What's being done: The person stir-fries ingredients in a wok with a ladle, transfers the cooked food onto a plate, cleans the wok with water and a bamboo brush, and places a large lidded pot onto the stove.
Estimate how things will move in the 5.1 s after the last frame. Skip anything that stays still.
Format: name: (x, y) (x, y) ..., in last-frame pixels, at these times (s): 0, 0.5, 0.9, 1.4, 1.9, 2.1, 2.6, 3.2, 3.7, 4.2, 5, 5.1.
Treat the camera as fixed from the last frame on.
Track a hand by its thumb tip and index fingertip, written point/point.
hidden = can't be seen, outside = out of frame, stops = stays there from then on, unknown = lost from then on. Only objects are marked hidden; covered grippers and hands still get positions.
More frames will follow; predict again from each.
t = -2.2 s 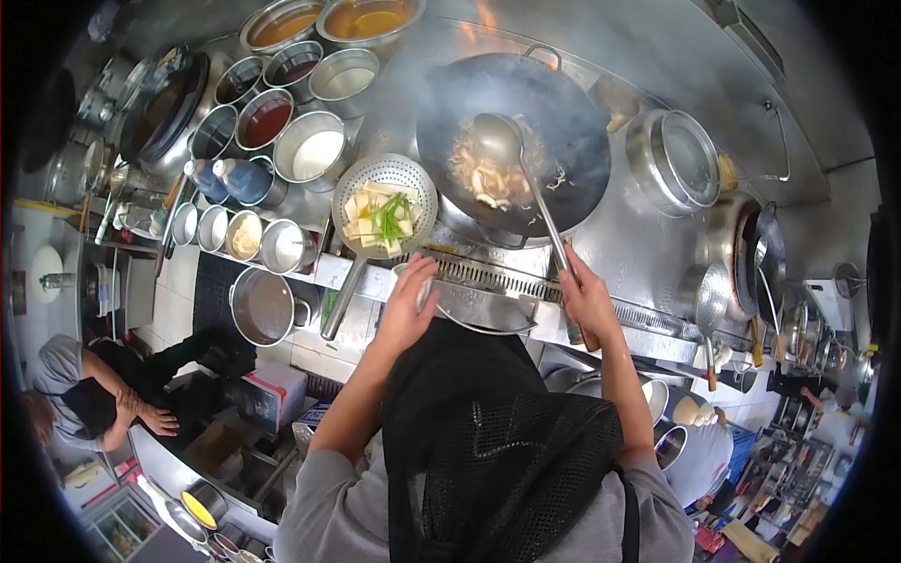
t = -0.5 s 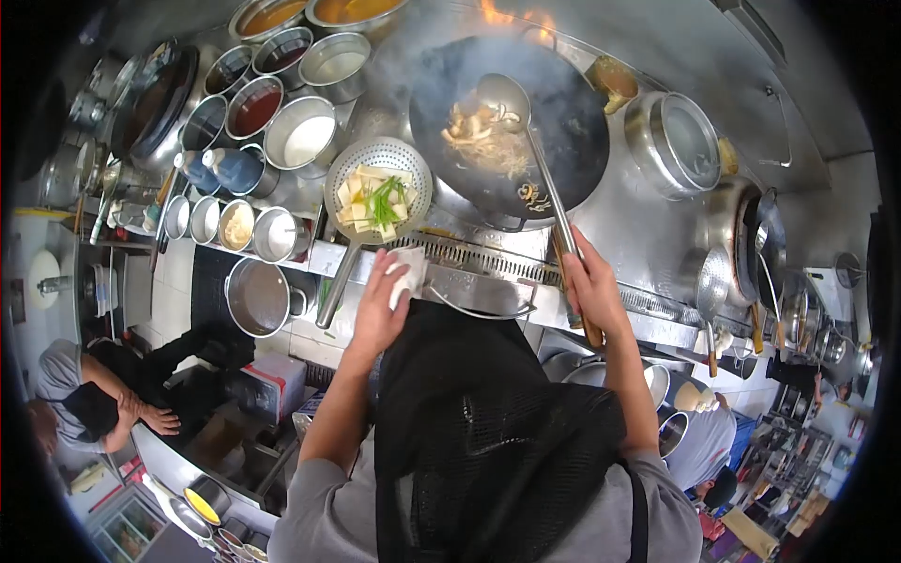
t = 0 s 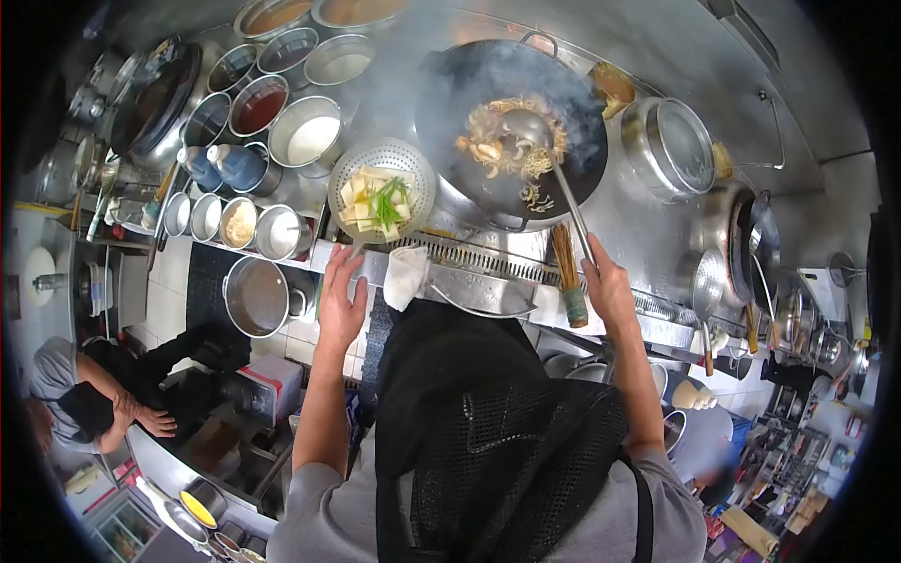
long-handled steel ladle: (555, 167) (530, 156) (599, 213) (596, 168) (525, 170) (569, 154) (552, 190) (591, 170) (524, 170) (575, 157) (607, 205) (608, 222)
left hand: (362, 280)/(361, 259) (382, 286)/(385, 270) (471, 279)/(483, 250) (499, 266)/(516, 225) (450, 287)/(453, 252) (404, 287)/(401, 259) (354, 284)/(347, 260) (363, 293)/(366, 292) (371, 305)/(370, 299) (376, 322)/(375, 313) stops
right hand: (587, 262)/(594, 234) (564, 238)/(570, 207) (683, 311)/(677, 278) (592, 249)/(602, 229) (555, 269)/(558, 244) (572, 233)/(585, 208) (622, 272)/(614, 242) (607, 250)/(614, 232) (560, 262)/(557, 241) (585, 247)/(595, 226) (689, 307)/(685, 268) (685, 327)/(683, 286)

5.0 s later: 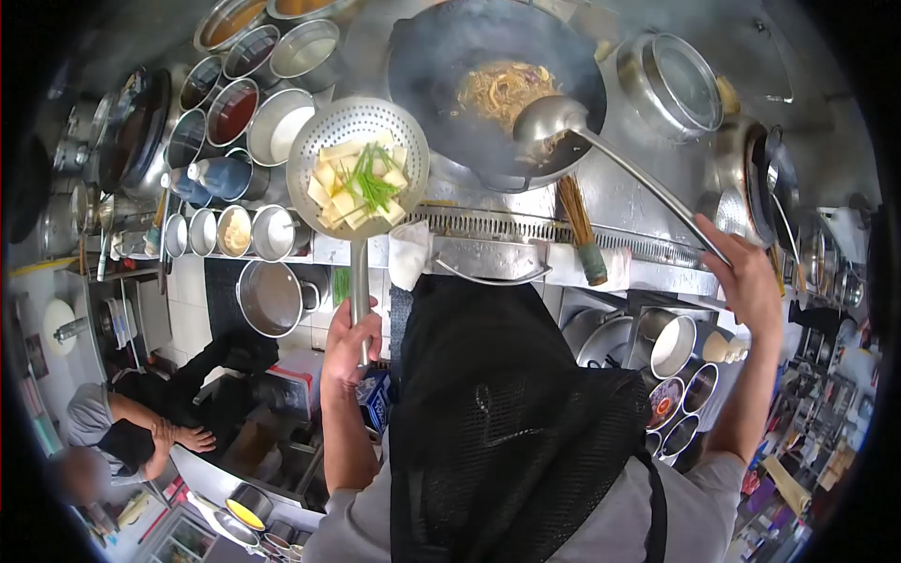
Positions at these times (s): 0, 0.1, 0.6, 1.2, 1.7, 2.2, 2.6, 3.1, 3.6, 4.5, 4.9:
long-handled steel ladle: (608, 152) (611, 171) (588, 108) (572, 93) (554, 145) (578, 124) (529, 105) (524, 122) (548, 137) (537, 100) (521, 130)
perforated steel strainer: (358, 166) (360, 160) (368, 153) (358, 150) (364, 142) (377, 139) (371, 145) (371, 131) (384, 101) (384, 108) (366, 92)
left hand: (374, 317)/(376, 302) (376, 311)/(376, 297) (387, 309)/(384, 294) (382, 303)/(377, 289) (381, 298)/(376, 284) (391, 291)/(387, 277) (393, 295)/(389, 280) (391, 282)/(386, 268) (399, 258)/(390, 243) (407, 254)/(398, 240) (397, 237)/(386, 224)
right hand: (712, 262)/(704, 217) (710, 285)/(704, 238) (577, 190)/(591, 169) (580, 185)/(590, 159) (647, 224)/(629, 196) (623, 217)/(627, 193) (560, 194)/(562, 170) (568, 228)/(574, 195) (628, 215)/(617, 184) (566, 190)/(566, 169) (563, 233)/(565, 207)

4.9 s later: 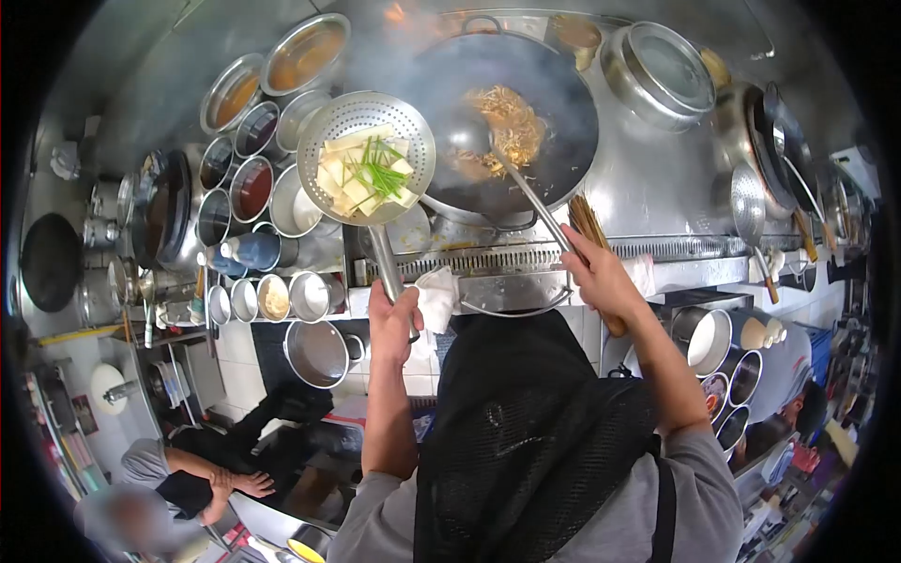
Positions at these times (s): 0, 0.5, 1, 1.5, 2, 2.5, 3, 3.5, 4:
long-handled steel ladle: (510, 169) (602, 154) (626, 175) (602, 145) (538, 128) (546, 129) (568, 133) (639, 137) (655, 138)
perforated steel strainer: (366, 158) (422, 98) (452, 78) (351, 189) (389, 231) stops
dark sauce squeeze bottle: (222, 259) (222, 259) (222, 259) (222, 259) (222, 259) (223, 254) (174, 289) (438, 177) (410, 188)
left hand: (416, 290)/(406, 279) (434, 227)/(412, 209) (454, 208)/(434, 179) (402, 320)/(381, 309) (331, 315)/(323, 307) (241, 254)/(213, 260) (171, 292)/(152, 283) (474, 169)/(460, 166) (433, 198)/(406, 148)
right hand: (567, 260)/(567, 233) (648, 271)/(652, 233) (651, 283)/(654, 250) (641, 268)/(645, 227) (592, 248)/(599, 206) (575, 260)/(594, 220) (587, 252)/(606, 216) (659, 261)/(666, 226) (684, 266)/(687, 228)

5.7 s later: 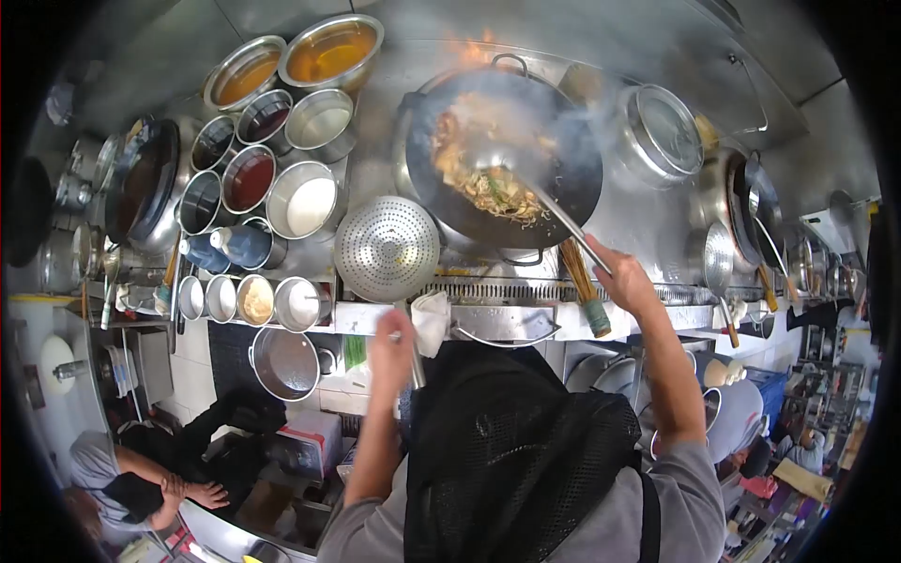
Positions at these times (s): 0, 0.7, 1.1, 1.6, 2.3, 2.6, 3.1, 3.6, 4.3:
long-handled steel ladle: (532, 189) (579, 203) (539, 188) (640, 241) (532, 156) (561, 145) (597, 209) (610, 292) (586, 238)
black wok: (503, 159) (503, 159) (504, 158) (504, 155) (500, 152) (503, 153) (504, 155) (504, 193) (505, 191)
white folded cloth: (429, 321) (435, 314) (512, 264) (508, 258) (510, 257) (511, 258) (513, 258) (529, 317) (534, 306)
left hand: (402, 324)/(385, 315) (438, 309)/(425, 294) (496, 249)/(515, 251) (510, 247)/(512, 243) (509, 244)/(507, 242) (509, 245)/(508, 241) (516, 245)/(514, 240) (529, 292)/(531, 288) (534, 289)/(536, 285)
right hand: (604, 272)/(595, 236) (625, 294)/(623, 261) (582, 252)/(579, 225) (715, 316)/(704, 286) (562, 239)/(570, 214) (580, 229)/(588, 203) (646, 295)/(645, 265) (689, 357)/(681, 328) (647, 302)/(642, 275)

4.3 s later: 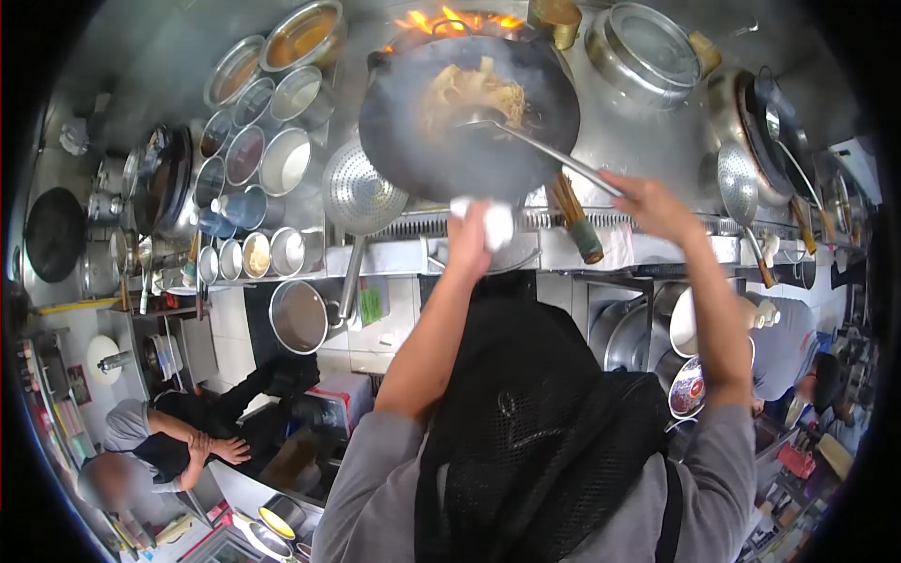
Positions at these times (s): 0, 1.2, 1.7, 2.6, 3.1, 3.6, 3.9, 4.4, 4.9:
long-handled steel ladle: (528, 139) (460, 100) (572, 115) (530, 136) (530, 92) (507, 57) (472, 109) (581, 97) (517, 91)
black wok: (469, 121) (454, 82) (453, 84) (461, 106) (464, 90) (461, 85) stops
white folded cloth: (490, 221) (478, 182) (481, 182) (494, 223) (487, 184) stops
left hand: (484, 202)/(489, 199) (477, 164)/(480, 167) (482, 166)/(484, 165) (494, 212)/(485, 201) (481, 167)/(480, 168) (483, 166)/(478, 166) (486, 166)/(478, 167) (484, 165)/(470, 168) (485, 168)/(486, 165)
right hand: (619, 205)/(605, 173) (540, 156)/(532, 134) (666, 195)/(649, 155) (619, 218)/(603, 180) (611, 217)/(611, 181) (548, 138)/(556, 116) (564, 161)/(547, 133) (693, 159)/(664, 125) (594, 187)/(591, 157)

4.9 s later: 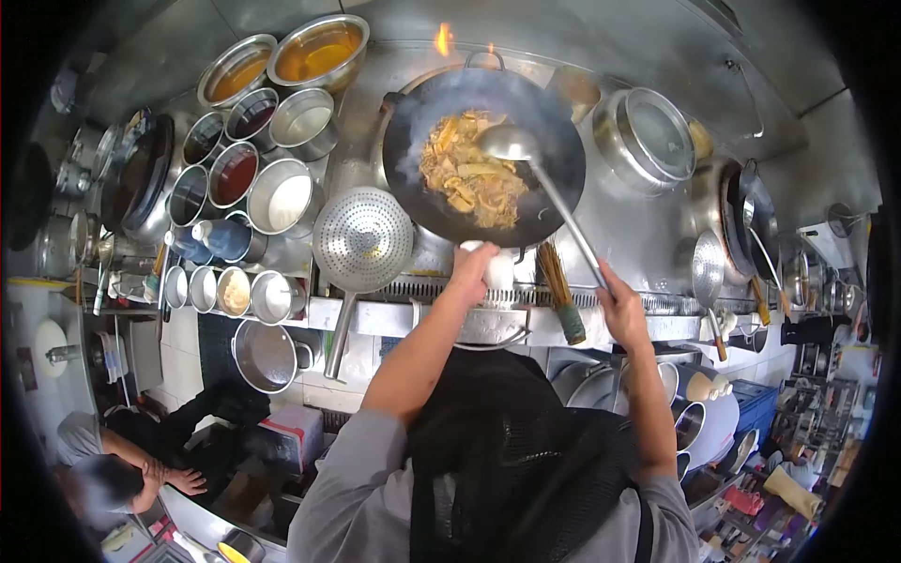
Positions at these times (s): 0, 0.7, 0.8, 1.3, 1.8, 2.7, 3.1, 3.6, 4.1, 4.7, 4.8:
long-handled steel ladle: (546, 183) (552, 252) (564, 291) (548, 249) (578, 232) (590, 214) (496, 210) (574, 264) (550, 232) (561, 281) (561, 251)
black wok: (484, 159) (495, 199) (497, 215) (493, 205) (492, 160) (483, 157) (482, 164) (487, 215) (497, 199) (500, 209) (501, 201)
white folded cloth: (493, 266) (495, 326) (486, 358) (485, 345) (488, 269) (487, 263) (484, 267) (492, 340) (499, 305) (506, 323) (504, 284)
left hand: (494, 248)/(493, 244) (494, 306)/(493, 300) (492, 331)/(490, 321) (490, 320)/(488, 306) (490, 246)/(490, 247) (490, 246)/(480, 240) (486, 258)/(482, 252) (495, 307)/(488, 293) (498, 287)/(497, 287) (502, 297)/(505, 291) (502, 273)/(507, 273)
right hand: (599, 290)/(602, 262) (623, 332)/(618, 305) (638, 350)/(631, 321) (607, 337)/(609, 312) (608, 335)/(613, 312) (675, 307)/(669, 274) (576, 290)/(568, 258) (633, 326)/(627, 295) (609, 323)/(609, 293) (661, 337)/(648, 306) (653, 313)/(641, 283)

